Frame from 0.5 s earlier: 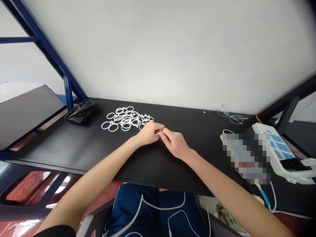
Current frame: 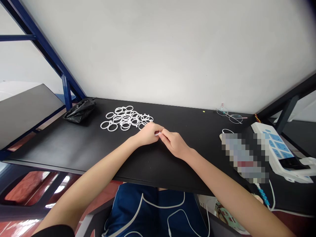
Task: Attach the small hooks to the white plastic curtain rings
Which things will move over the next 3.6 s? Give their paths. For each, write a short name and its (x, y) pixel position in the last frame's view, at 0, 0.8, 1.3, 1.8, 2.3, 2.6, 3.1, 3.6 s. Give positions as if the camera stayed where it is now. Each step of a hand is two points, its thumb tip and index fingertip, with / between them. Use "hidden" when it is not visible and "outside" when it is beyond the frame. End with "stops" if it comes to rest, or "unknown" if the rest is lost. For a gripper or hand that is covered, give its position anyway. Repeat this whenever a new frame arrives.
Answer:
white plastic curtain ring with hook: (157, 134) (159, 134) (164, 134) (171, 130) (163, 126) (163, 126) (163, 126) hidden
pile of white curtain rings: (126, 118) (126, 118) (126, 118) (126, 118) (126, 118) (132, 120) (135, 122) (155, 132)
left hand: (155, 136)/(156, 137) (157, 137)/(158, 139) (165, 136)/(165, 136) (165, 137)/(163, 139) (165, 134)/(159, 139) (132, 107)/(126, 102) (139, 117)/(137, 112) (162, 128)/(160, 120)
right hand: (161, 135)/(164, 141) (160, 136)/(166, 143) (168, 129)/(176, 138) (172, 123)/(176, 130) (172, 123)/(173, 127) (172, 123)/(173, 127) (173, 122)/(173, 127) (176, 121)/(175, 123)

